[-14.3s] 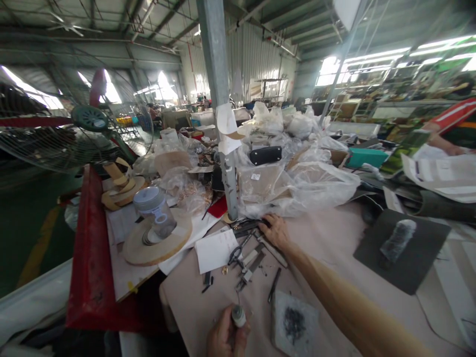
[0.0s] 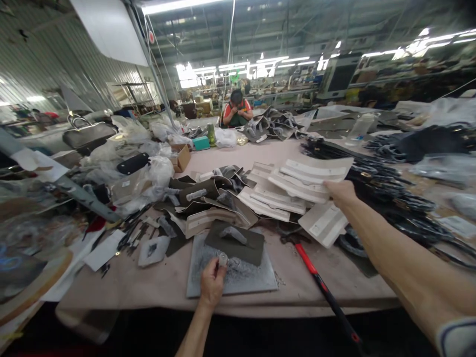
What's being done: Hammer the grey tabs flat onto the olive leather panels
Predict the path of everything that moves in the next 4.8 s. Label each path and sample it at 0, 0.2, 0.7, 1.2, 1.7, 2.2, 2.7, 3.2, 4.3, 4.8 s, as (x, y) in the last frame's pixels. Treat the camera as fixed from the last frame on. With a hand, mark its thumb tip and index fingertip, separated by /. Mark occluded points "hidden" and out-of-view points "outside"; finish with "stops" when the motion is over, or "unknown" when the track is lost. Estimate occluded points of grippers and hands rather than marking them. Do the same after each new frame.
small metal punch tool: (222, 260) (223, 263) (221, 260) (222, 248) (248, 238) (251, 238) (254, 240) (256, 245) (255, 241) (234, 232)
red and black claw hammer: (312, 272) (312, 272) (312, 272) (312, 272) (312, 272) (314, 270) (313, 282) (294, 253) (312, 275) (312, 275)
olive leather panel with grey tab: (235, 241) (235, 241) (231, 241) (261, 279) (263, 281) (264, 283) (264, 283) (264, 283) (263, 282) (263, 273)
stack of white-backed leather panels: (312, 178) (311, 183) (309, 194) stops
left hand: (227, 266)/(226, 263) (226, 266)/(226, 263) (225, 265)/(224, 261) (228, 251)/(226, 246) (256, 242)/(254, 239) (256, 242)/(255, 240) (256, 246)/(258, 244) (258, 249)/(260, 248) (259, 245)/(260, 243) (242, 234)/(240, 233)

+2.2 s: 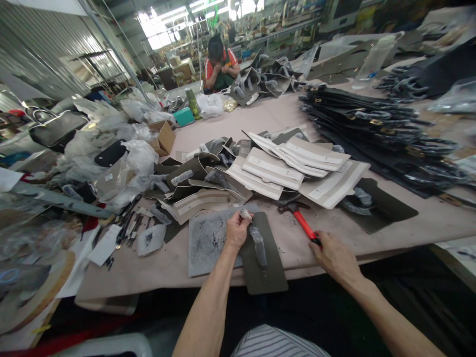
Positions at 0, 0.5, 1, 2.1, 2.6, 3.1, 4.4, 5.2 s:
small metal punch tool: (245, 213) (249, 215) (251, 219) (250, 216) (223, 212) (243, 213) (252, 217) (255, 221)
red and black claw hammer: (312, 235) (310, 249) (288, 226) (309, 241) (309, 241) (309, 241) (306, 254) (291, 227)
left hand: (250, 217)/(250, 214) (251, 220)/(253, 218) (253, 223)/(256, 221) (254, 220)/(254, 217) (231, 213)/(230, 212) (251, 217)/(249, 214) (254, 221)/(257, 219) (256, 223)/(259, 220)
right hand: (313, 241)/(316, 237) (303, 245)/(305, 250) (289, 228)/(298, 235) (266, 249)/(251, 243) (269, 239)/(268, 236) (265, 241)/(264, 234) (293, 241)/(296, 246) (284, 224)/(292, 231)

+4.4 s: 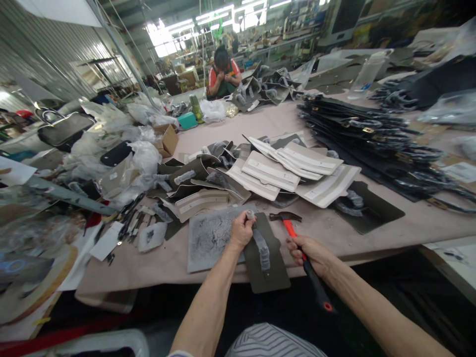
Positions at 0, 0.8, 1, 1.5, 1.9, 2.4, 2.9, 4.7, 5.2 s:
small metal punch tool: (251, 215) (253, 219) (252, 215) (250, 216) (218, 219) hidden hidden (197, 241) (237, 208)
red and black claw hammer: (300, 251) (286, 225) (291, 220) (300, 236) stops
olive leather panel with grey tab: (204, 203) (204, 203) (204, 203) (204, 203) (204, 203) (204, 203) (204, 203) (256, 245) (261, 250)
left hand: (252, 220)/(255, 217) (254, 222)/(257, 219) (254, 221)/(257, 219) (255, 220)/(255, 217) (223, 220)/(221, 219) unknown
right hand: (289, 239)/(291, 243) (280, 221)/(287, 227) (286, 225)/(292, 230) (269, 236)/(272, 233) (272, 242)/(273, 240) unknown

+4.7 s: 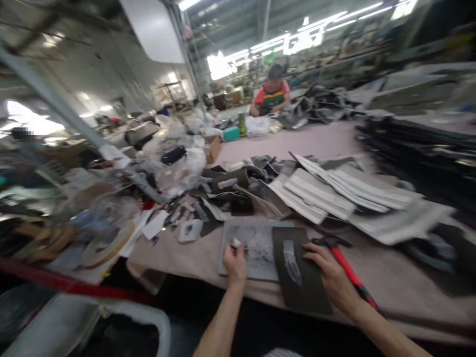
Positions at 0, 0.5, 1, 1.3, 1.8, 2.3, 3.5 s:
small metal punch tool: (235, 243) (280, 221) (287, 227) (288, 228) (288, 229) (293, 234) (285, 222)
red and black claw hammer: (350, 273) (350, 273) (358, 278) (355, 287) (355, 288) (346, 239) (362, 274)
olive leather panel with grey tab: (296, 268) (302, 275) (303, 274) stops
left hand: (246, 242)/(244, 243) (288, 226)/(283, 221) (293, 232)/(291, 229) (293, 233)/(292, 230) (293, 234)/(294, 232) (295, 238)/(298, 238) (293, 228)/(289, 226)
right hand: (320, 269)/(309, 267) (327, 278)/(312, 271) (355, 277)/(355, 264) (347, 279)/(346, 274) (345, 266)/(344, 273) (341, 235)/(351, 246) (309, 280)/(296, 271)

